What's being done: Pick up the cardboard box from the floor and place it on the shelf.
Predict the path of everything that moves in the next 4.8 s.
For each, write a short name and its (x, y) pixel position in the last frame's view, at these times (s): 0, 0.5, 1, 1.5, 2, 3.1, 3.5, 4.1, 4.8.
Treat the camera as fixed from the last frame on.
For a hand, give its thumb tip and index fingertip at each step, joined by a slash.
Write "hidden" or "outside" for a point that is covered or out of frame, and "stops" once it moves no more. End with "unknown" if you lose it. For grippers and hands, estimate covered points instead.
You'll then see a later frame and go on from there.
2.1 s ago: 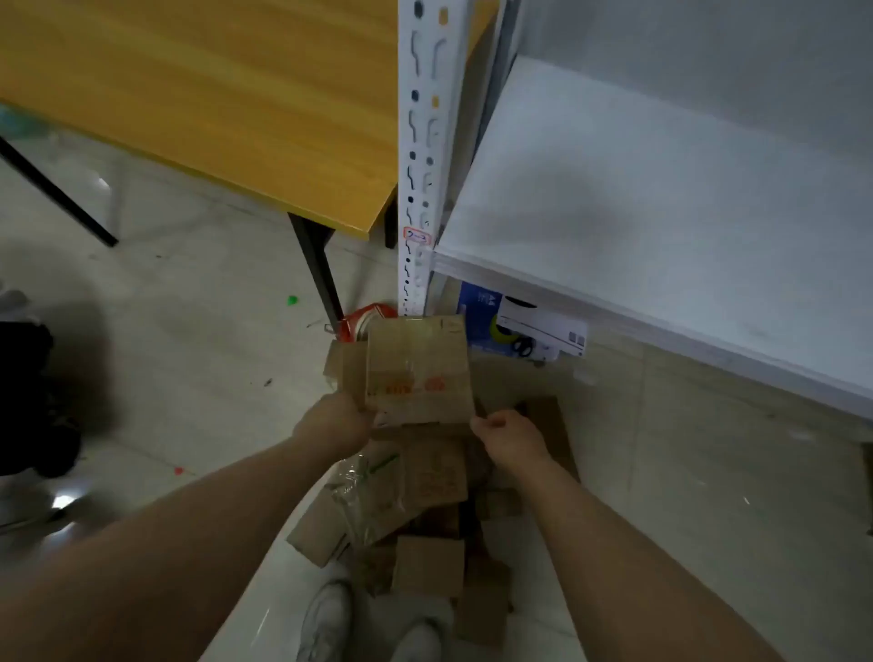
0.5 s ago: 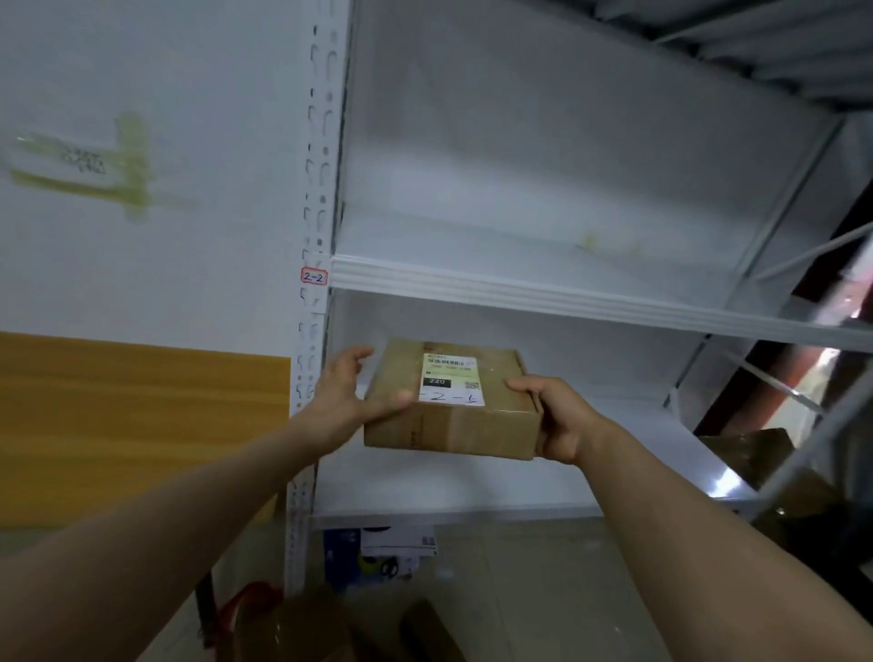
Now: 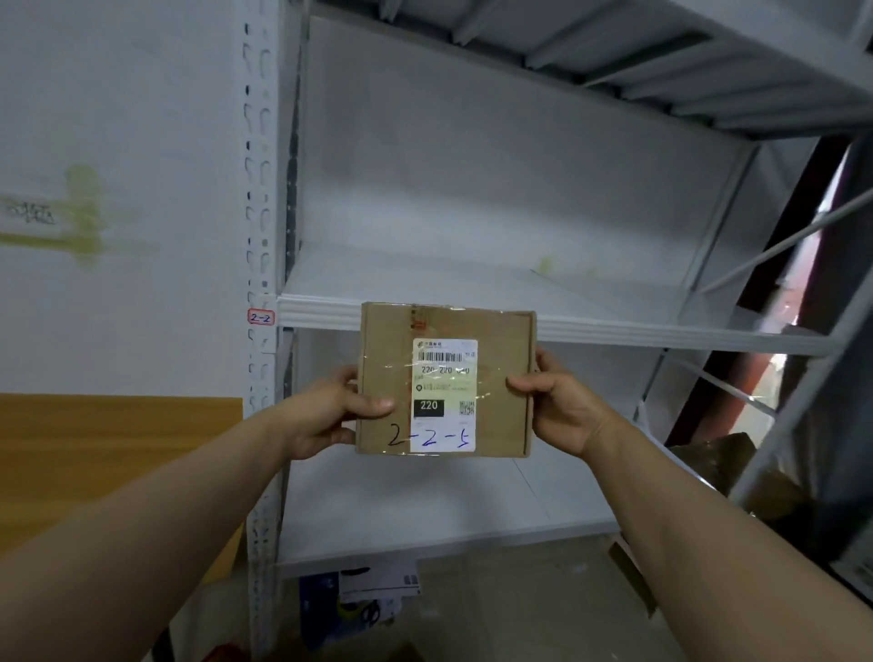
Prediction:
flat square cardboard box marked 2-2-5: (446, 381) (523, 314) (618, 309) (696, 285) (739, 294) (747, 293) stops
left hand: (394, 411)/(388, 384) (489, 366)/(472, 307) (606, 324)/(589, 301) (680, 311)/(642, 267) (747, 317)/(718, 285) (727, 321)/(714, 301) (638, 302)/(637, 309) (428, 433)/(421, 450) outside
right hand: (503, 394)/(507, 346) (597, 372)/(599, 331) (669, 324)/(672, 327) (739, 298)/(742, 298) (772, 310)/(776, 308) (758, 323)/(760, 323) (666, 286)/(668, 301) (459, 418)/(466, 440) outside

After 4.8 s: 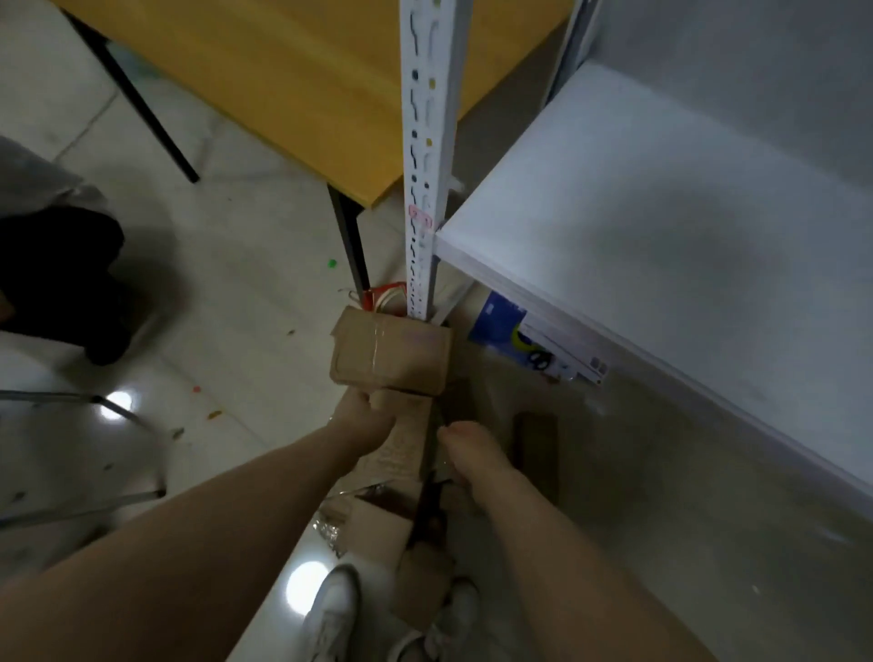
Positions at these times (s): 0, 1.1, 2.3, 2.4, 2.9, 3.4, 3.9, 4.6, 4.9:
small cardboard box marked 2-1-5: (401, 440) (332, 253) hidden hidden hidden hidden hidden hidden hidden
left hand: (388, 408)/(381, 404) (312, 115)/(333, 215) unknown
right hand: (437, 432)/(432, 448) (461, 45)/(403, 209) unknown

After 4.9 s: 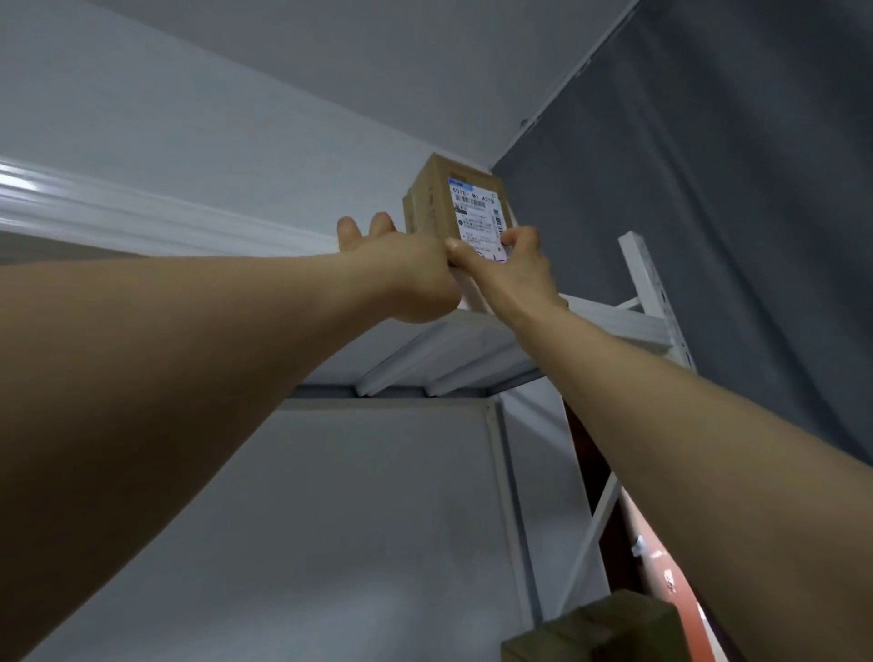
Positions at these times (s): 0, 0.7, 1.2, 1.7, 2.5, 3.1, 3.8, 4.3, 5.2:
small cardboard box marked 2-1-5: (461, 222) (500, 239) stops
left hand: (430, 273)/(447, 258) (440, 287)/(437, 251) (329, 274)/(344, 236) unknown
right hand: (447, 239)/(498, 239) (495, 263)/(549, 262) (397, 223)/(426, 244) unknown

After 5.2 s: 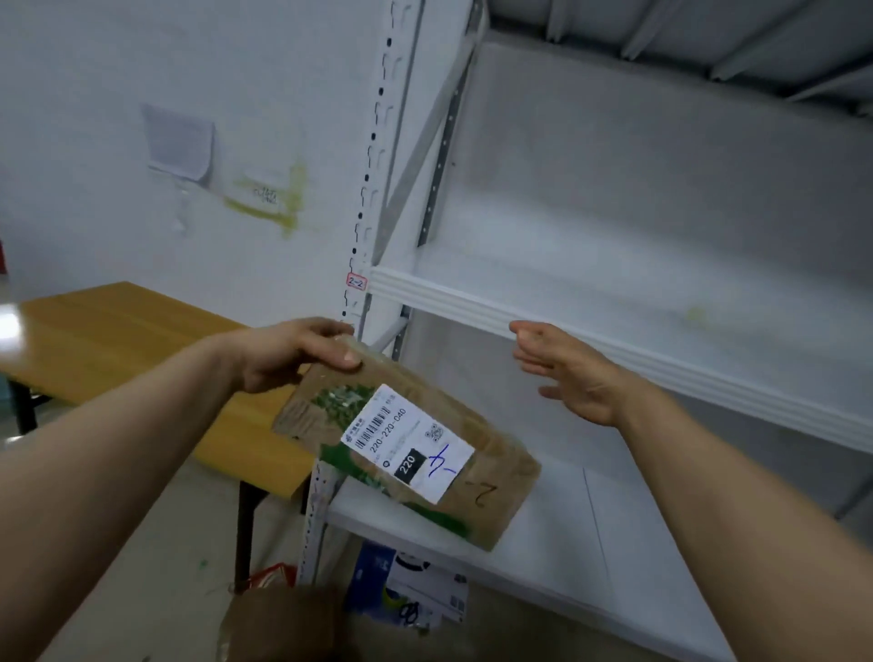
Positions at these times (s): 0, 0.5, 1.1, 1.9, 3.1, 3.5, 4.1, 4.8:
long cardboard box with green print marked 2-1-4: (405, 442) (447, 409) (677, 108) outside outside outside outside hidden
left hand: (352, 375)/(362, 339) (487, 304)/(491, 210) (547, 151)/(546, 154) outside outside outside outside (498, 290)/(501, 297)
right hand: (516, 339)/(505, 330) (467, 343)/(493, 259) (775, 144)/(776, 155) outside outside outside outside (542, 305)/(533, 333)

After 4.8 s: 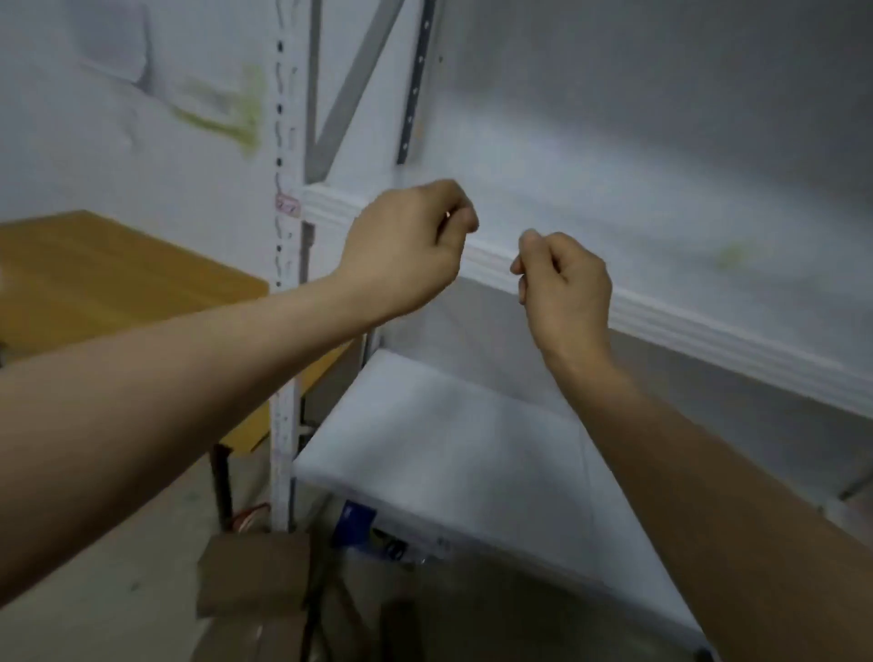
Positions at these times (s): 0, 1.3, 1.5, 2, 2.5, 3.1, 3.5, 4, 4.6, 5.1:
cardboard box with purple characters marked 2-1-3: (254, 573) (254, 573) (258, 567) (249, 567) (248, 456) (265, 317) (322, 220) (290, 126) (262, 132) (419, 20)
left hand: (462, 206)/(470, 219) (216, 551)/(194, 561) (214, 553)/(219, 569) (190, 507)/(185, 564) (169, 420)/(178, 451) (134, 238)/(221, 292) (231, 164)/(252, 244) (200, 46)/(183, 51) (327, 44)/outside outside
right hand: (531, 234)/(516, 275) (298, 550)/(304, 557) (295, 537)/(308, 551) (304, 502)/(316, 531) (327, 434)/(324, 442) (391, 276)/(387, 256) (427, 213)/(454, 189) (394, 170)/(438, 176) (365, 90)/outside outside

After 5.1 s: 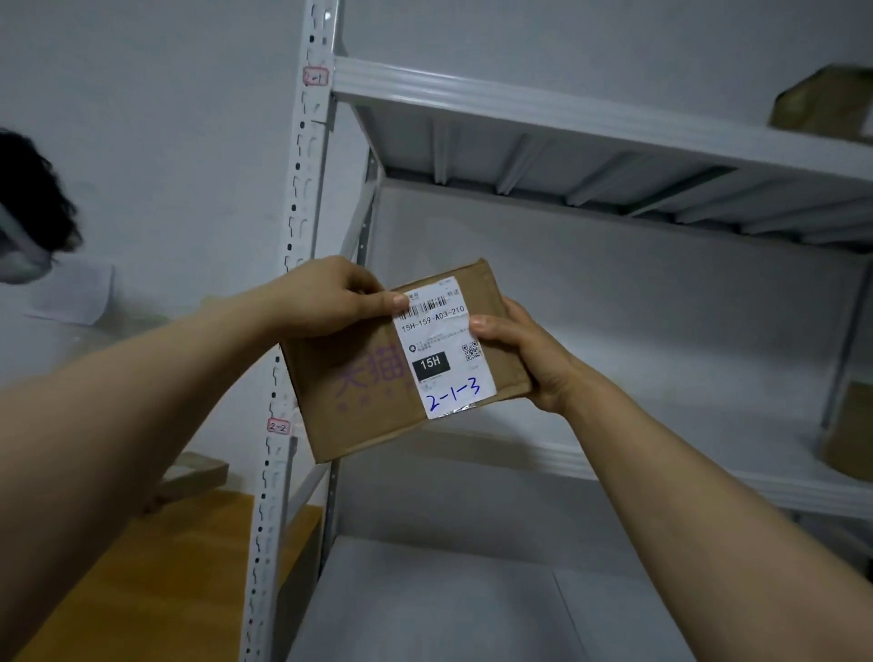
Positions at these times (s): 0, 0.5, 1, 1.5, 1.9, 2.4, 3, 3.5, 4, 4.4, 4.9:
cardboard box with purple characters marked 2-1-3: (405, 362) (548, 204) (710, 74) (799, 7) (767, 57) (768, 83) (769, 87) (769, 98) hidden hidden hidden
left hand: (413, 292)/(391, 303) (473, 221)/(430, 200) (591, 128)/(549, 108) (685, 73)/(642, 41) (682, 90)/(646, 78) (688, 105)/(661, 108) (694, 128)/(666, 100) (695, 177)/(699, 169) (525, 329)/(517, 333) (380, 520)/(370, 531) outside
right hand: (466, 329)/(474, 300) (625, 221)/(617, 225) (784, 117)/(810, 112) (834, 78)/outside (823, 108)/(841, 73) (829, 119)/(814, 108) (810, 141)/(788, 128) (730, 159)/(719, 182) (540, 322)/(542, 347) (423, 502)/(431, 527) outside

